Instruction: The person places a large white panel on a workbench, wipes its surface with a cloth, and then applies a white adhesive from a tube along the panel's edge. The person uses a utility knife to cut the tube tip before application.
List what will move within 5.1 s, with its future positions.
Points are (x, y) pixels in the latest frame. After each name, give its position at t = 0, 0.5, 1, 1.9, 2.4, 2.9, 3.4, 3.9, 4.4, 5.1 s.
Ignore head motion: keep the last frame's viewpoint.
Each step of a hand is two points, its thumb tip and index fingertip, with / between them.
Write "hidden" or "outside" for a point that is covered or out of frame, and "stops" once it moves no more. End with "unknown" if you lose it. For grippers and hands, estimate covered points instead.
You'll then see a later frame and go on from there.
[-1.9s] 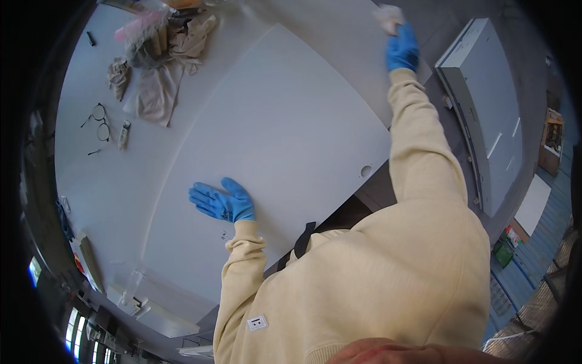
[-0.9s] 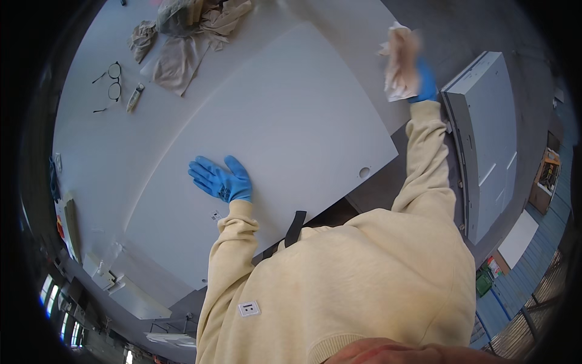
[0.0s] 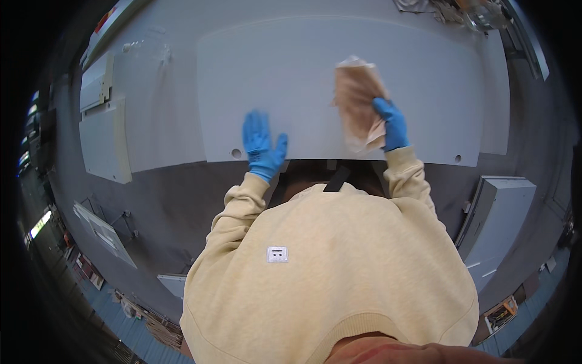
beige wiping cloth: (359, 103) (307, 77) (240, 117) (269, 77) (223, 99) (236, 100) (244, 109) (243, 112) (248, 69) (212, 123)
clear plastic bottle with white cap: (148, 51) (148, 51) (148, 51) (152, 90) (154, 142) (198, 158) (198, 156) (196, 154) (185, 117) (180, 71)
left hand: (287, 137)/(268, 114) (230, 163)/(210, 160) (170, 75)/(145, 77) (158, 84)/(150, 72) (161, 136)/(158, 120) (213, 139)/(226, 140) (213, 135)/(226, 144) (210, 131)/(222, 143) (185, 106)/(187, 102) (196, 74)/(182, 68)
right hand: (379, 98)/(373, 91) (309, 93)/(300, 82) (244, 114)/(247, 107) (263, 84)/(270, 73) (221, 94)/(226, 88) (250, 92)/(244, 96) (260, 102)/(251, 107) (258, 103)/(248, 109) (255, 65)/(254, 64) (217, 138)/(207, 128)

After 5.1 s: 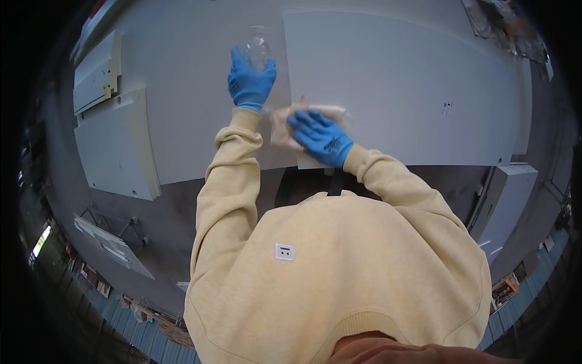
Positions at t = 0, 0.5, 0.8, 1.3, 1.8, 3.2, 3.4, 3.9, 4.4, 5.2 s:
beige wiping cloth: (300, 125) (275, 32) (264, 92) (265, 99) (324, 33) (296, 127) (356, 19) (298, 25) (341, 47) (362, 129)
clear plastic bottle with white cap: (256, 53) (182, 86) (176, 99) (181, 101) (177, 98) (183, 102) stops
left hand: (276, 60)/(250, 50) (192, 74)/(156, 80) (187, 87)/(155, 95) (195, 89)/(175, 92) (187, 86)/(169, 90) (282, 172)/(279, 165) (295, 167)/(293, 161) (297, 166)/(298, 161) stops
right hand: (306, 142)/(295, 130) (268, 46)/(262, 29) (261, 104)/(253, 89) (265, 116)/(256, 102) (321, 40)/(314, 26) (311, 131)/(295, 127) (354, 32)/(346, 21) (301, 40)/(291, 25) (343, 69)/(335, 52) (364, 147)/(356, 130)

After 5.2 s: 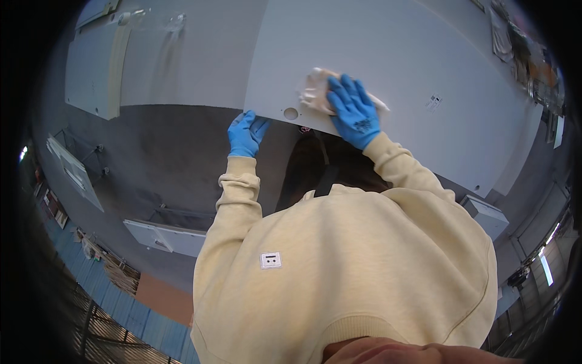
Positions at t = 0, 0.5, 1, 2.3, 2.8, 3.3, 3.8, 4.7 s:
beige wiping cloth: (332, 92) (264, 97) (386, 132) (482, 175) (480, 180) (465, 166) (493, 132) (504, 97)
left hand: (251, 109)/(255, 106) (218, 121)/(210, 114) (291, 58)/(281, 35) (457, 129)/(469, 110) (453, 126)/(465, 108) (453, 128)/(465, 110) (450, 130)/(460, 110) (453, 135)/(463, 114)
right hand: (328, 112)/(324, 90) (253, 113)/(236, 101) (369, 144)/(384, 127) (475, 176)/(484, 178) (474, 179)/(483, 184) (453, 162)/(468, 158) (488, 118)/(499, 118) (502, 96)/(504, 94)

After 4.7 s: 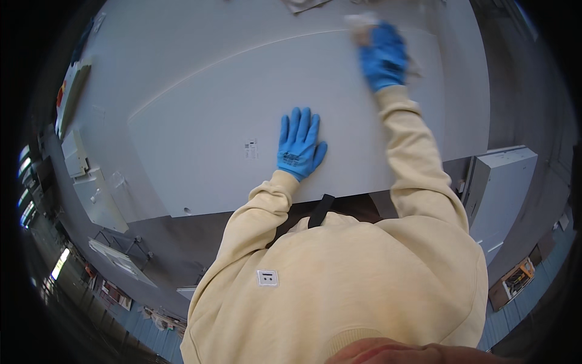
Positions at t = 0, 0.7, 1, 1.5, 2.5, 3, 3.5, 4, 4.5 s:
beige wiping cloth: (375, 38) (163, 147) (177, 144) (444, 97) (414, 122) (433, 80) (454, 58) (465, 83) (465, 83)
large white panel: (286, 127) (286, 127) (286, 127) (286, 127) (286, 127) (286, 127) (286, 127) (286, 127) (273, 116)
left hand: (323, 144)/(316, 115) (197, 198)/(178, 199) (196, 197)/(179, 197) (191, 197)/(174, 196) (193, 182)/(173, 182) (350, 143)/(345, 115) (351, 141)/(348, 113) (313, 139)/(299, 117) (167, 185)/(159, 193)
right hand: (365, 42)/(372, 34) (156, 163)/(148, 150) (179, 161)/(168, 150) (436, 98)/(453, 96) (400, 131)/(413, 115) (413, 82)/(424, 65) (468, 39)/(467, 41) (451, 121)/(468, 117) (453, 150)/(445, 150)

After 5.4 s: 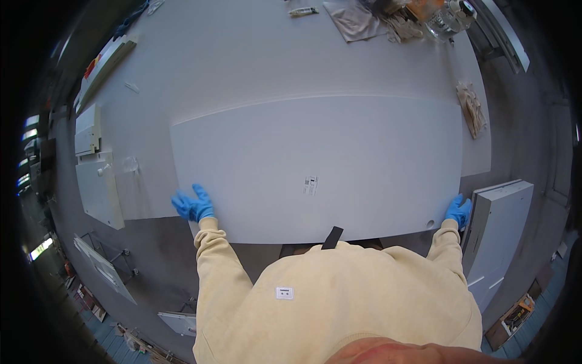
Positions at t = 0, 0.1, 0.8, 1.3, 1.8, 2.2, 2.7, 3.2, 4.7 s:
small white adhesive tube: (303, 12) (303, 12) (299, 13) (289, 47) (226, 143) (216, 154) (203, 169) (202, 153) (292, 124)
left hand: (197, 183)/(180, 188) (213, 161)/(192, 159) (247, 127)/(222, 120) (252, 123)/(227, 117) (220, 145)/(230, 137) (212, 157)/(214, 148) (202, 158)/(214, 161) (206, 151)/(204, 137) (295, 120)/(304, 119)
right hand: (461, 193)/(467, 197) (459, 174)/(470, 174) (308, 17)/(308, 7) (288, 52)/(286, 49) (227, 152)/(225, 140) (209, 154)/(212, 147) (197, 154)/(204, 158) (205, 141)/(210, 146) (308, 106)/(308, 96)

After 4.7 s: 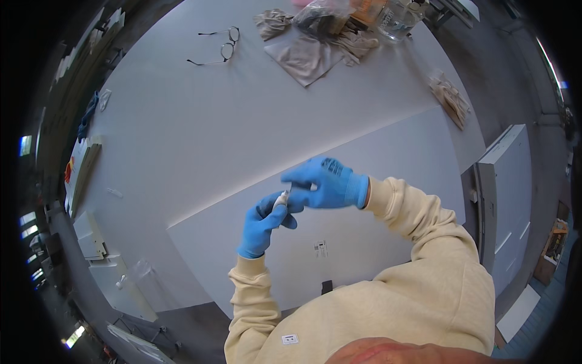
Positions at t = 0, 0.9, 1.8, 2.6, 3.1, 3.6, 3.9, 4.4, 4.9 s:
small white adhesive tube: (280, 203) (273, 127) (245, 80) (245, 80) (245, 80) (245, 80) (245, 80) (245, 80) hidden
clear plastic bag of tubes: (321, 18) (321, 18) (302, 80) (322, 75) (321, 74) (314, 71) (317, 71) (317, 74) (318, 68)
left hand: (282, 205)/(291, 197) (282, 125)/(275, 108) (292, 83)/(287, 87) (346, 85)/(336, 87) (377, 89)/(334, 75) (306, 99)/(292, 91) (304, 100)/(293, 92) stops
right hand: (291, 190)/(286, 177) (302, 76)/(303, 57) (326, 100)/(318, 94) (330, 80)/(326, 72) (327, 70)/(324, 63) (319, 61)/(319, 59) (319, 57)/(316, 52) (326, 50)/(322, 48) (322, 54)/(317, 47)

